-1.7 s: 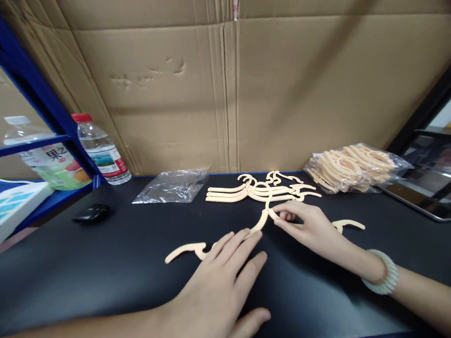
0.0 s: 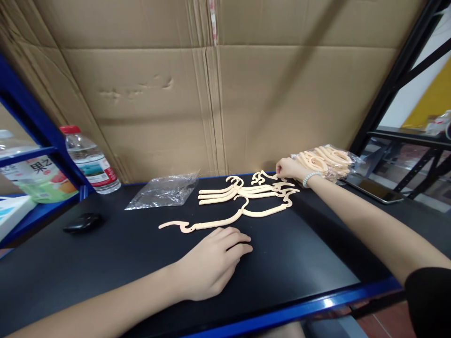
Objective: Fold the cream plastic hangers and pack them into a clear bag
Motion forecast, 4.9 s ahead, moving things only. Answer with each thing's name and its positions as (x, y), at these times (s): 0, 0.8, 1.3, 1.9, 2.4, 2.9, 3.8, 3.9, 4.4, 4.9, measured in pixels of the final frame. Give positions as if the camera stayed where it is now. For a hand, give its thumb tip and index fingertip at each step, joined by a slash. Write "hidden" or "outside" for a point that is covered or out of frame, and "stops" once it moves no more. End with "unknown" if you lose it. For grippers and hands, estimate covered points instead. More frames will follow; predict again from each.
cream plastic folding hanger: (237, 193) (237, 193) (238, 191) (262, 185) (267, 188) (266, 194) (263, 197) (263, 198) (258, 190) (258, 182)
cream hanger end piece: (271, 176) (227, 221) (168, 176) (180, 187) (187, 190) (192, 198) (194, 200) (192, 199) (180, 199) (181, 209)
left hand: (234, 261)/(255, 255) (233, 220)/(235, 225) (178, 177)/(175, 182) (202, 196)/(197, 198) (204, 204)/(199, 207) (208, 213)/(200, 216) (211, 219)/(199, 220) (209, 218)/(198, 218) (208, 210)/(193, 214) (207, 208)/(200, 212)
right hand: (276, 175)/(279, 176) (232, 223)/(241, 217) (254, 195)/(257, 197) (273, 193)/(266, 192) (276, 196)/(270, 195) (277, 198)/(270, 197) (276, 203)/(264, 201) (275, 205)/(264, 202) (273, 205)/(262, 197) (273, 199)/(267, 192)

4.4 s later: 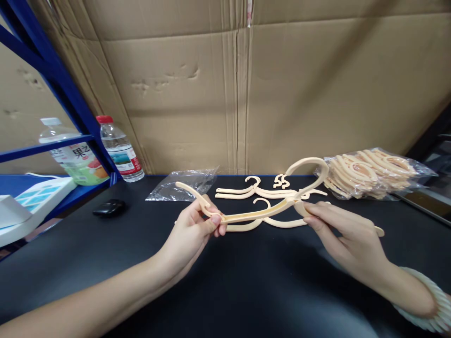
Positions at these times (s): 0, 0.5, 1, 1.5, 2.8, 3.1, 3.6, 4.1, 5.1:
cream plastic folding hanger: (293, 197) (293, 187) (271, 205) (266, 219) (273, 215) (272, 214) (271, 211) stops
cream hanger end piece: (199, 198) (199, 209) (196, 240) (191, 236) (199, 221) (196, 220) (195, 218) (200, 220) (200, 220)
cream hanger end piece: (278, 181) (278, 181) (278, 181) (278, 181) (278, 181) (278, 181) (278, 181) (280, 179) (256, 208)
left hand: (229, 215)/(212, 216) (229, 211)/(220, 215) (260, 300)/(280, 274) (257, 296)/(257, 244) (246, 256)/(247, 223) (247, 251)/(245, 220) (244, 244)/(249, 214) (255, 278)/(277, 267) (256, 236)/(267, 233)
right hand: (309, 218)/(296, 207) (307, 210)/(299, 199) (293, 223)/(285, 225) (289, 232)/(285, 235) (310, 220)/(302, 216) (307, 220)/(302, 220) (302, 212)/(298, 207) (283, 179)/(290, 182) (256, 215)/(259, 214)

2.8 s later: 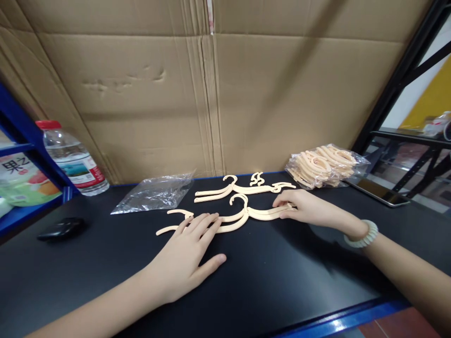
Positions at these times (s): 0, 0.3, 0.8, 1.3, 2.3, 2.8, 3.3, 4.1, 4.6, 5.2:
cream plastic folding hanger: (233, 189) (233, 189) (233, 189) (233, 189) (233, 189) (233, 189) (235, 183) (263, 186) (265, 188) (262, 191)
cream hanger end piece: (254, 179) (254, 179) (254, 179) (256, 179) (227, 208) (225, 225) (215, 220) (169, 187) (177, 193) (181, 197)
left hand: (223, 257)/(224, 224) (224, 251)/(223, 222) (221, 245)/(225, 215) (231, 276)/(251, 261) (228, 235)/(240, 230) (225, 241)/(227, 239) (224, 236)/(219, 235) (190, 202)/(190, 202) (194, 213)/(193, 213) (197, 214)/(194, 216)
right hand: (281, 213)/(275, 210) (279, 213)/(275, 214) (273, 207)/(271, 203) (258, 178)/(265, 180) (227, 215)/(231, 213) (227, 215)/(226, 215) (252, 189)/(254, 190) (278, 192)/(273, 191) (278, 194)/(273, 192) (278, 197)/(271, 196)

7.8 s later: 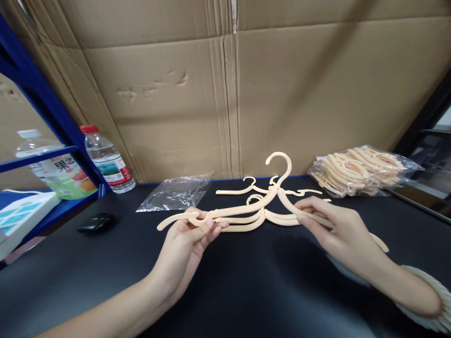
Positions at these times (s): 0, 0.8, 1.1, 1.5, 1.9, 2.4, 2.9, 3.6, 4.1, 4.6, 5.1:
cream plastic folding hanger: (276, 189) (264, 221) (265, 217) stops
cream plastic folding hanger: (252, 188) (252, 188) (252, 188) (252, 188) (252, 188) (252, 188) (252, 187) (269, 186) (284, 194) (283, 198) (276, 205)
cream hanger end piece: (185, 218) (187, 255) (195, 224) (193, 221) (193, 221) (193, 221) (193, 221) hidden hidden hidden hidden
cream hanger end piece: (273, 181) (273, 181) (273, 181) (275, 180) (267, 190) (246, 220) (220, 226) (192, 210) (187, 195) (198, 198) (201, 207)
left hand: (214, 218)/(211, 219) (251, 297)/(262, 266) (248, 284)/(255, 248) (245, 276)/(258, 251) (243, 281)/(260, 258) (246, 247)/(249, 230) (239, 232)/(238, 234) (225, 223)/(222, 223) (212, 206)/(210, 211) (217, 213)/(213, 219) (221, 218)/(214, 225)
right hand: (300, 215)/(295, 215) (296, 231)/(291, 234) (297, 225)/(288, 225) (281, 182)/(273, 185) (270, 181)/(269, 184) (262, 214)/(255, 212) (266, 190)/(259, 187) (291, 196)/(283, 194) (298, 204)/(290, 202) (302, 205)/(292, 205) (300, 211)/(287, 210)

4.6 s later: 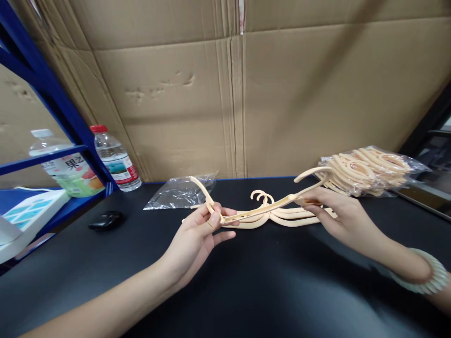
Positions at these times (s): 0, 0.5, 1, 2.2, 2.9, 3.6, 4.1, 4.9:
cream plastic folding hanger: (267, 207) (267, 207) (267, 207) (267, 207) (267, 207) (267, 207) (265, 195) (263, 191)
cream plastic folding hanger: (268, 212) (268, 212) (268, 212) (268, 212) (268, 212) (268, 212) (267, 199) (266, 195)
cream plastic folding hanger: (270, 217) (270, 217) (270, 217) (270, 217) (270, 217) (270, 217) (268, 204) (267, 198)
cream plastic folding hanger: (291, 197) (284, 204) (285, 203) (282, 212) (279, 189) (270, 220) (270, 209) (267, 203)
cream hanger end piece: (208, 196) (211, 205) (208, 202) (212, 201) (197, 211) (197, 231) (207, 213) (208, 203)
left hand: (225, 211)/(222, 217) (230, 216)/(222, 223) (228, 215)/(220, 220) (225, 217)/(218, 220) (220, 213)/(217, 216) (251, 276)/(258, 262) (248, 267)/(260, 239) (237, 235)/(244, 223)
right hand: (309, 204)/(299, 204) (307, 211)/(294, 209) (308, 210)/(296, 206) (307, 214)/(294, 213) (302, 212)/(294, 209) (299, 231)/(295, 230) (283, 218)/(279, 197) (318, 200)/(311, 199)

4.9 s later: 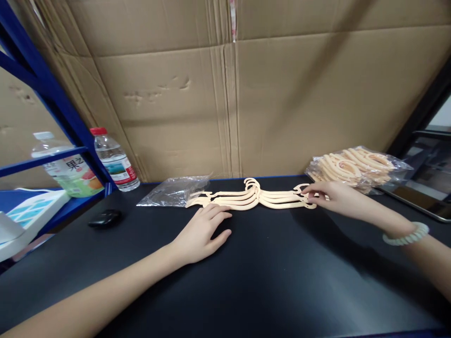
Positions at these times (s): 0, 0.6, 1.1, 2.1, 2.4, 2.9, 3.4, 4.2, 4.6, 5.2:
cream plastic folding hanger: (259, 201) (259, 200) (262, 198) (253, 194) (254, 199) (251, 195) (251, 216) (255, 247) stops
left hand: (229, 231)/(236, 219) (230, 235)/(243, 227) (235, 246)/(248, 223) (227, 221)/(218, 192) (226, 218)/(227, 206) (226, 215)/(225, 205) (222, 209)/(214, 199) (244, 230)/(240, 224) (243, 226)/(239, 226) (238, 227)/(238, 210)
right hand: (306, 197)/(301, 197) (293, 205)/(290, 205) (296, 201)/(296, 203) (291, 208)/(291, 210) (294, 206)/(289, 206) (298, 201)/(290, 199) (291, 204)/(284, 196) (281, 267)/(254, 238) (279, 263)/(255, 236) (274, 248)/(259, 225)

